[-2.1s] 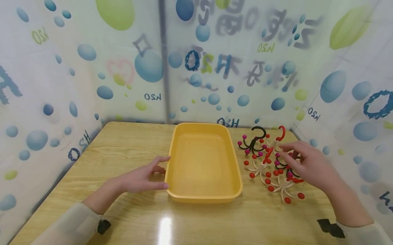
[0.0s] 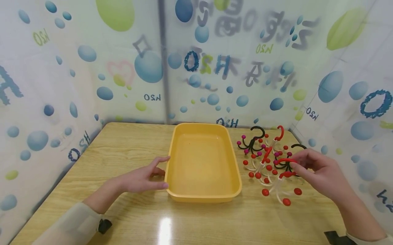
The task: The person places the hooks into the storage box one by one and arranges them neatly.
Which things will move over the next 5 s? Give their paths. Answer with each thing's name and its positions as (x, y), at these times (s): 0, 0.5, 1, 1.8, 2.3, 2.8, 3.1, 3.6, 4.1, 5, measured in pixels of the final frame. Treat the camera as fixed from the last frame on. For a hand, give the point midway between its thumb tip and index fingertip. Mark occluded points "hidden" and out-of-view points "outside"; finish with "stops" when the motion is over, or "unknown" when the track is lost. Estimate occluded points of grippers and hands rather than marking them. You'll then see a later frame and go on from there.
white multi-prong hanger with red hook: (279, 180) (250, 164) (218, 152) (193, 142) stops
right hand: (288, 164) (256, 147) (219, 136) (194, 128) (192, 127) (192, 127) (195, 124) (207, 124) (232, 137) (268, 147)

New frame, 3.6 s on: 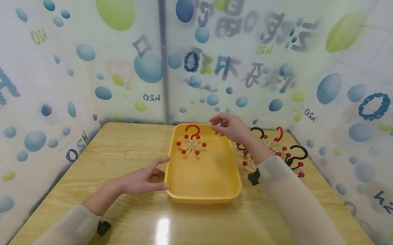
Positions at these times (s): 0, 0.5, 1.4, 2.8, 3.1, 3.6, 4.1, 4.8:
white multi-prong hanger with red hook: (249, 165) (249, 165) (249, 165) (261, 167) (261, 167) (262, 168) (267, 166) (251, 149)
right hand: (207, 125) (232, 138) (268, 148) (268, 153) (268, 152) (268, 153) (271, 149) (254, 129)

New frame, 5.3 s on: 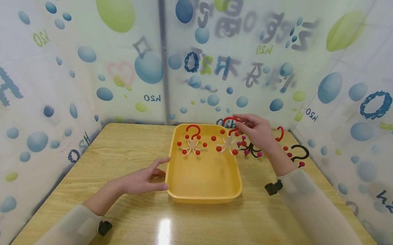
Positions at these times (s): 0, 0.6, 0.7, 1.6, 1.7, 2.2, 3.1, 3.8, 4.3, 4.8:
white multi-prong hanger with red hook: (229, 139) (217, 137) (215, 138) (212, 140) stops
right hand: (231, 120) (216, 119) (215, 120) (214, 125) (215, 126) (218, 127) (231, 125) (268, 132) (295, 139) (301, 149)

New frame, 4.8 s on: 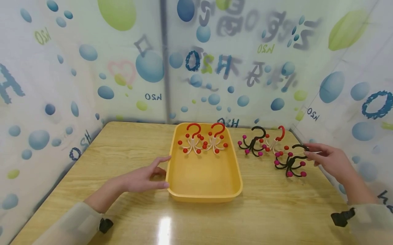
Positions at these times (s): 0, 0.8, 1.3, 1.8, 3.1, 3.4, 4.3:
black multi-prong hanger with pink tips: (291, 161) (291, 161) (291, 162) (276, 158) (216, 144) (204, 145) (194, 150)
right hand: (302, 148) (300, 149) (298, 149) (284, 143) (219, 129) (206, 130) (194, 138)

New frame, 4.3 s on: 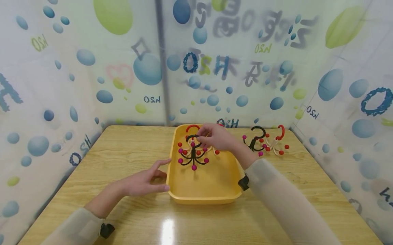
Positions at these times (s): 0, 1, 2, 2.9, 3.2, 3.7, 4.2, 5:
white multi-prong hanger with red hook: (274, 142) (274, 142) (274, 142) (274, 142) (274, 142) (271, 142) (271, 142) (277, 150)
right hand: (194, 139) (194, 144) (246, 139) (284, 132) (282, 130) (279, 129) (282, 129) (296, 132)

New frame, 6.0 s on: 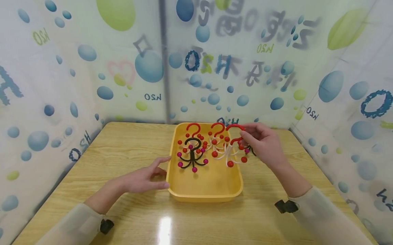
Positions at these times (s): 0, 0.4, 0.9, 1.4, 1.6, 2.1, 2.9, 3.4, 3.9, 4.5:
white multi-prong hanger with red hook: (229, 148) (220, 149) (219, 151) (217, 153) (217, 154) stops
right hand: (238, 131) (226, 133) (224, 135) (222, 137) (221, 139) (219, 142) (221, 143) (227, 142) (241, 146) (260, 146)

